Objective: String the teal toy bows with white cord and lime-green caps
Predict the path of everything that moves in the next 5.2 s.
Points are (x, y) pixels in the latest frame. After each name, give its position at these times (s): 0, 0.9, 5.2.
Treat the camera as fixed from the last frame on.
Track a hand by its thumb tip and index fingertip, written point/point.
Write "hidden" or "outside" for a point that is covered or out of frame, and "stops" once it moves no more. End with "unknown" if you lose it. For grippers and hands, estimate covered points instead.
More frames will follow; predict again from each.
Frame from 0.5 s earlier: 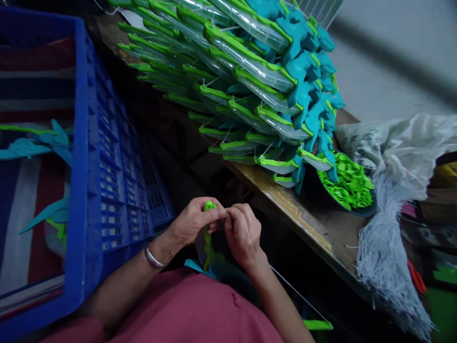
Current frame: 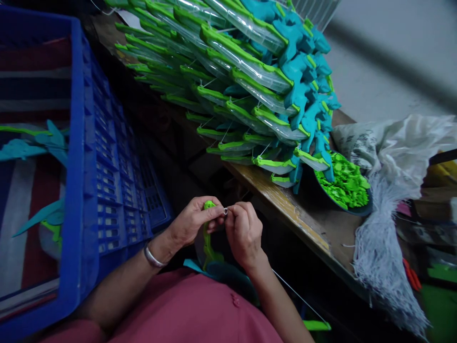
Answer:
teal and lime-green toy bow: (223, 272) (224, 275) (394, 320)
white cord: (287, 284) (305, 304) hidden
left hand: (226, 207)/(221, 216) (229, 211)/(223, 218) outside/(436, 314)
right hand: (230, 210)/(226, 213) (230, 215)/(226, 220) outside

